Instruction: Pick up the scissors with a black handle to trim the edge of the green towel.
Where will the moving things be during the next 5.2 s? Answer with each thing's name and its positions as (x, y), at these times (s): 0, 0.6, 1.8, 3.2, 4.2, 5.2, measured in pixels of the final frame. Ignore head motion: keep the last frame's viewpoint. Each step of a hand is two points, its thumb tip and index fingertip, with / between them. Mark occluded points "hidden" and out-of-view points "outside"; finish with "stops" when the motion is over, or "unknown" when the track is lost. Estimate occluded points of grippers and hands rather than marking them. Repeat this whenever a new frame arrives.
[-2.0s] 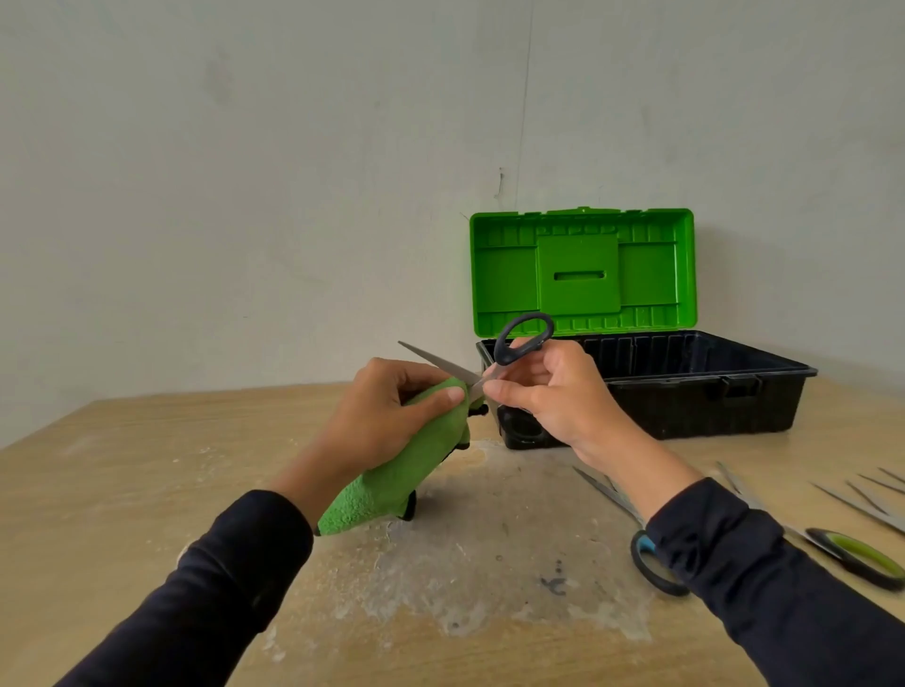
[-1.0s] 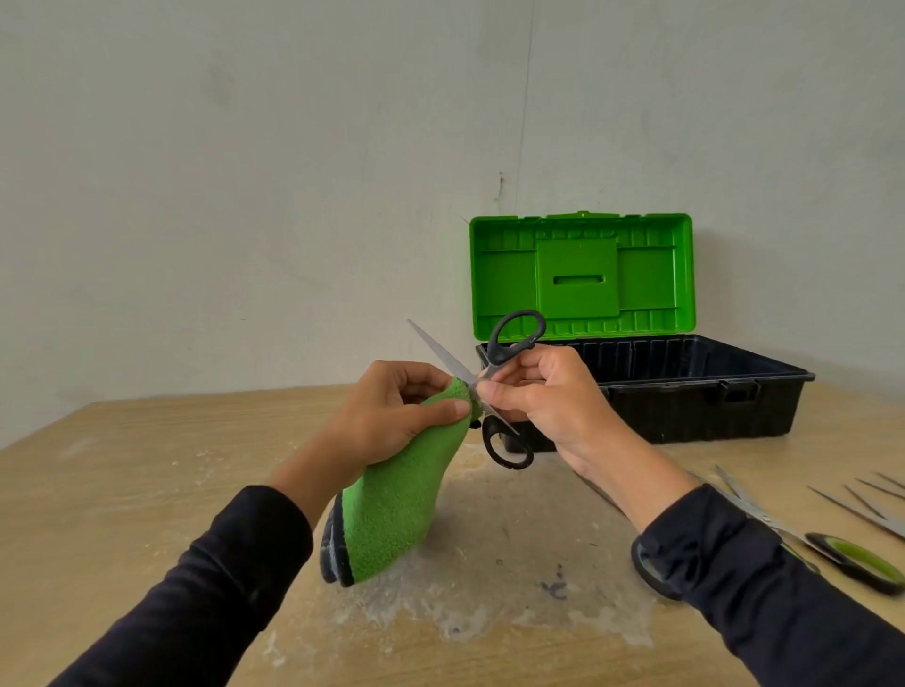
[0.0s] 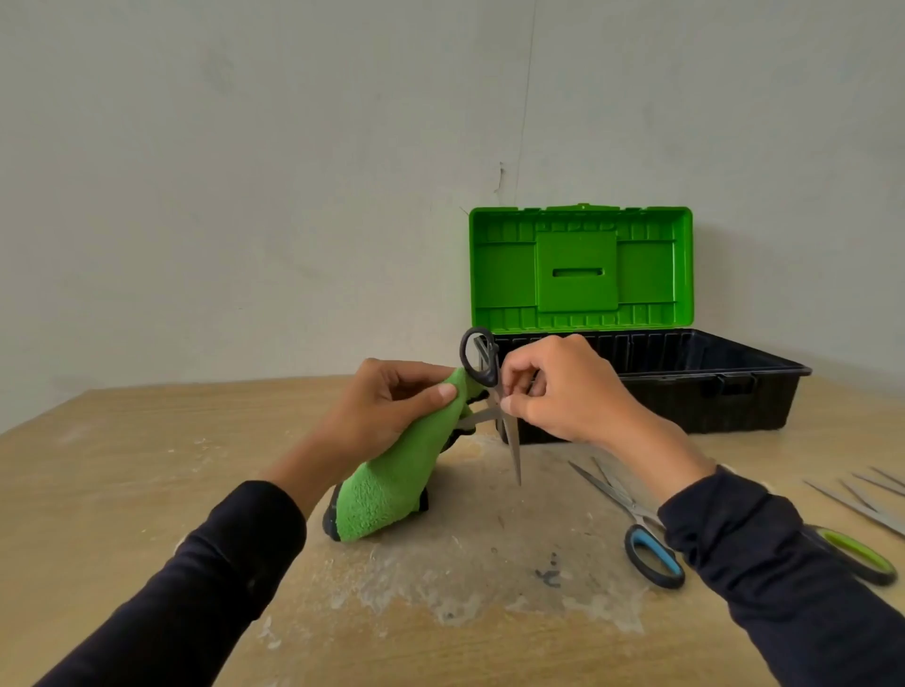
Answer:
green towel with dark edging: (397, 467) (394, 492) (366, 512) (347, 486) stops
black-handled scissors: (499, 407) (485, 406) (542, 343) (459, 344) (577, 331) (551, 382)
left hand: (451, 389)/(465, 378) (476, 424)/(478, 411) (434, 452)/(449, 443) (446, 381)/(449, 376) (488, 451)/(490, 431) (480, 446)/(480, 450)
right hand: (500, 402)/(506, 404) (478, 404)/(479, 409) (549, 316)/(544, 339) (489, 369)/(495, 368) (616, 342)/(608, 333) (586, 350)/(581, 359)

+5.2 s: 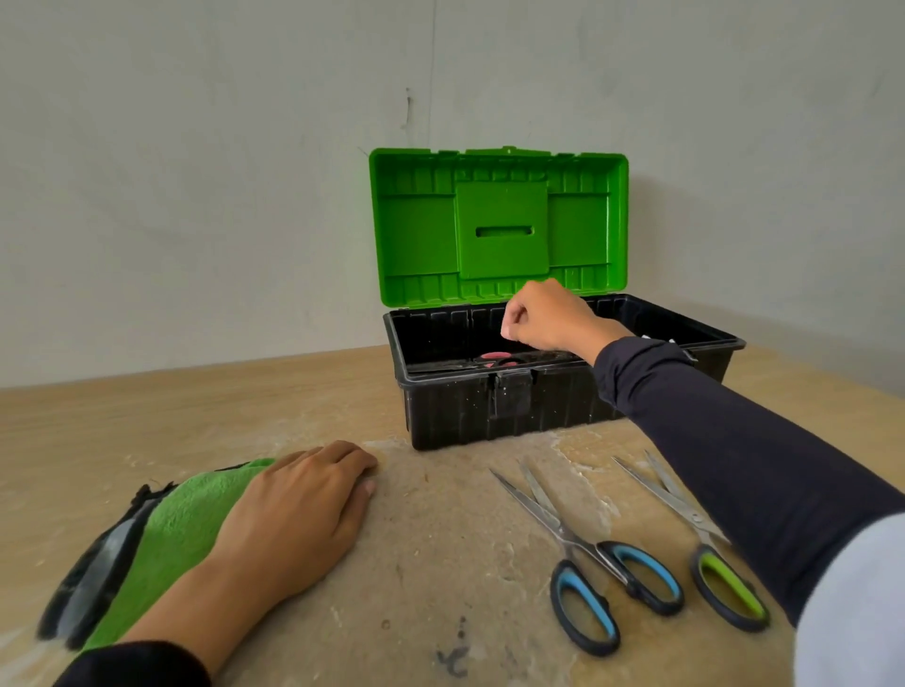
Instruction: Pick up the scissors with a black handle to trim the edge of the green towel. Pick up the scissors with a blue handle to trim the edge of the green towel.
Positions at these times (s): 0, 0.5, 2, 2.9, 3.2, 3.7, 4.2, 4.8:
green towel with dark edging: (177, 545) (177, 545) (177, 545) (217, 560) (222, 488) (245, 485) (260, 486) (261, 567)
blue-handled scissors: (570, 538) (570, 538) (443, 422) (424, 391) (412, 408) (374, 419) (374, 423) (344, 440)
left hand: (374, 474)/(383, 465) (429, 535)/(437, 510) (399, 460)/(412, 447) (279, 467)/(284, 452) (228, 399)/(254, 398) (252, 406)/(287, 397) (256, 409)/(290, 402) (333, 458)/(342, 444)
right hand: (512, 326)/(508, 337) (528, 417)/(514, 428) (461, 415)/(471, 398) (423, 378)/(422, 379) (419, 380)/(414, 386) (373, 395)/(372, 391) (375, 402)/(372, 397) (341, 426)/(341, 423)

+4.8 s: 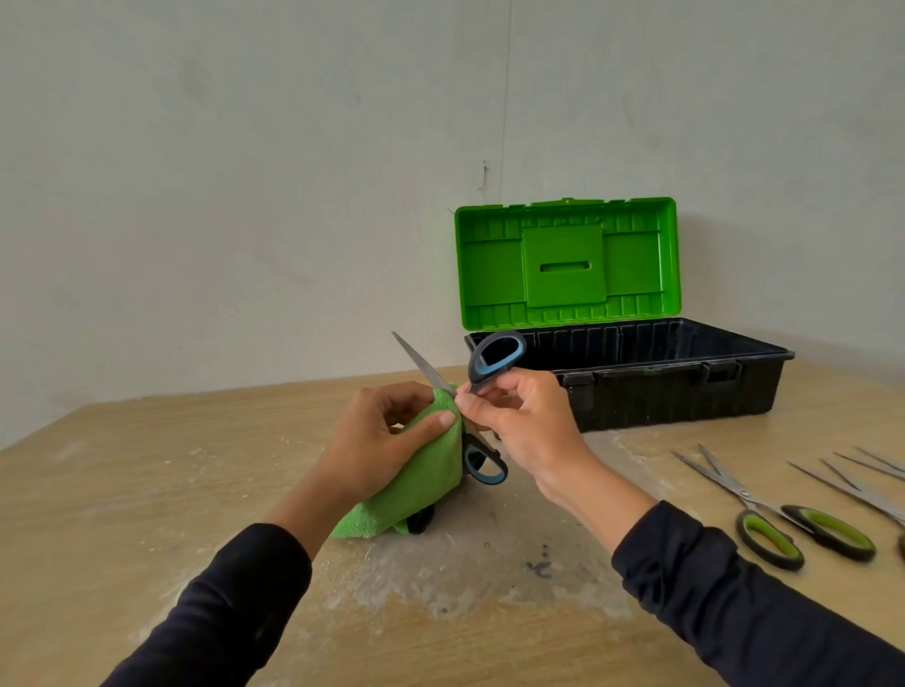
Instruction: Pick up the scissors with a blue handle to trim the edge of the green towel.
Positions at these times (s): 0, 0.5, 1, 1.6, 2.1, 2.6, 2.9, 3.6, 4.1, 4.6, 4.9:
green towel with dark edging: (414, 475) (406, 482) (405, 480) (406, 480) (406, 488) (385, 465) (401, 475) (416, 495) (420, 502) (425, 493) (409, 496)
blue-handled scissors: (462, 399) (463, 398) (473, 385) (477, 384) (476, 384) (523, 363) (504, 414) (524, 430) (497, 420) (488, 414) (504, 407)
left hand: (454, 412)/(455, 410) (454, 416)/(448, 412) (448, 411)/(445, 406) (446, 411)/(445, 406) (457, 405)/(455, 412) (409, 386)/(408, 376) (440, 401)/(443, 387) (473, 426)/(479, 410) (473, 433)/(490, 423) (481, 424)/(487, 420) (466, 414)/(469, 414)
right hand: (454, 397)/(457, 393) (455, 395)/(455, 390) (470, 382)/(470, 374) (475, 378)/(474, 369) (475, 378)/(474, 373) (515, 343)/(516, 359) (490, 403)/(507, 414) (506, 415)/(521, 417) (479, 415)/(488, 412) (467, 403)/(482, 403) (487, 389)/(500, 390)

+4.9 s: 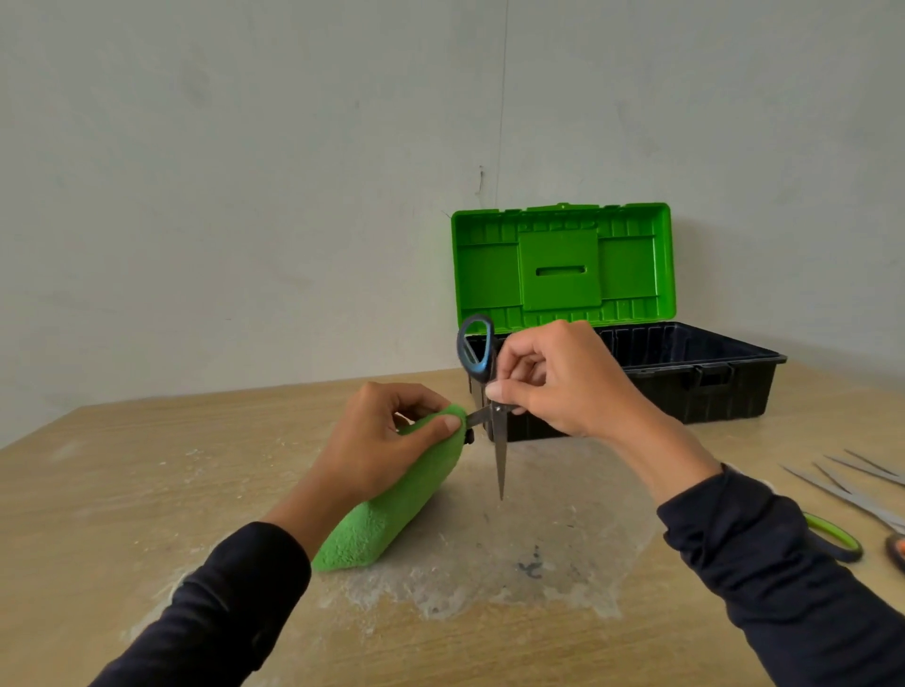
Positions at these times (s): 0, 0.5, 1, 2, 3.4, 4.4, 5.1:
blue-handled scissors: (496, 408) (496, 406) (492, 406) (527, 401) (467, 406) (472, 399) (487, 373)
left hand: (459, 416)/(462, 415) (459, 415)/(461, 412) (466, 412)/(467, 398) (433, 404)/(442, 394) (452, 412)/(454, 400) (461, 414)/(455, 411) (447, 403)/(442, 399)
right hand: (480, 391)/(493, 392) (488, 384)/(503, 386) (483, 387)/(496, 387) (531, 391)/(535, 388) (464, 409)/(471, 388) (472, 398)/(478, 371) (491, 360)/(493, 344)

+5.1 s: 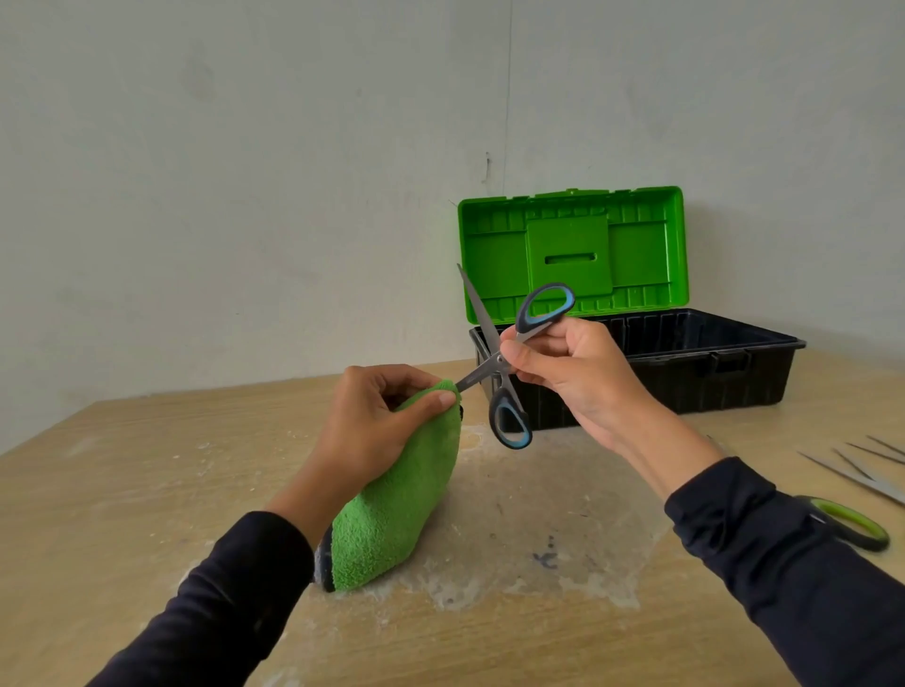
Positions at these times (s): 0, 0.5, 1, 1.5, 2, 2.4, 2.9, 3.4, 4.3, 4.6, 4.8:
green towel with dark edging: (399, 493) (385, 476) (417, 483) (424, 497) (426, 500) (413, 496) (393, 484) (411, 492) (422, 492) stops
blue-handled scissors: (498, 363) (539, 326) (501, 398) (488, 399) (492, 399) (502, 390) (531, 361) (519, 331) (486, 344) (448, 312) (455, 316)
left hand: (458, 393)/(452, 389) (418, 371)/(415, 369) (455, 377)/(459, 368) (479, 408)/(479, 391) (483, 404)/(484, 393) (463, 396)/(466, 384) (421, 384)/(425, 371) (429, 387)/(419, 350) (453, 379)/(454, 360) (440, 363)/(430, 347) (443, 363)/(439, 349)
right hand: (501, 349)/(503, 332) (534, 331)/(534, 327) (494, 396)/(495, 391) (478, 396)/(480, 394) (482, 395)/(484, 394) (502, 378)/(510, 379) (528, 352)/(531, 356) (522, 327)/(528, 322) (506, 337)/(537, 326) (469, 365)/(479, 336) (451, 381)/(489, 337)

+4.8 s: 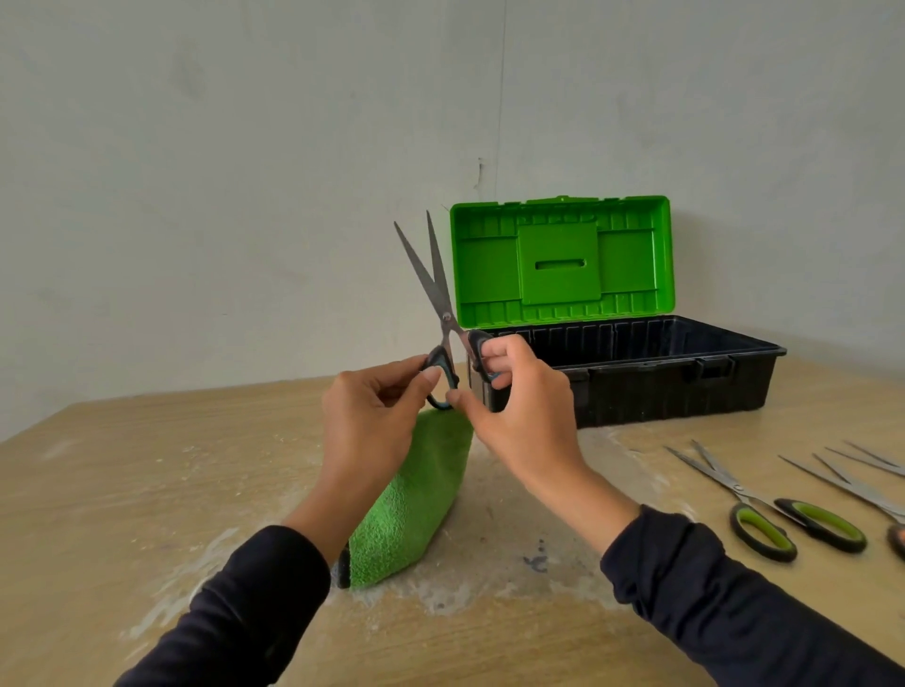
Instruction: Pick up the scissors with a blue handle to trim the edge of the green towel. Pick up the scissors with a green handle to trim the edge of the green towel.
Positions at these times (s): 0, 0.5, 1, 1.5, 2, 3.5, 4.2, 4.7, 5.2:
blue-handled scissors: (448, 320) (584, 307) (565, 348) hidden hidden hidden hidden hidden hidden
green-handled scissors: (745, 496) (745, 496) (745, 496) (745, 496) (745, 496) (667, 433) (599, 388) (552, 353) (541, 345)
left hand: (435, 367)/(431, 353) (487, 418)/(499, 405) (489, 421)/(487, 415) (491, 422)/(490, 417) (492, 425)/(488, 418) (639, 482)/(624, 471) (573, 426)/(578, 418) (506, 384)/(524, 370) (501, 376)/(511, 357)
right hand: (443, 385)/(481, 342) (606, 347)/(606, 329) (598, 357)/(584, 341) (595, 377)/(575, 383) (579, 341)/(578, 349) (667, 436)/(660, 432) (595, 373)/(595, 370) (575, 323)/(562, 349) (545, 337)/(546, 345)

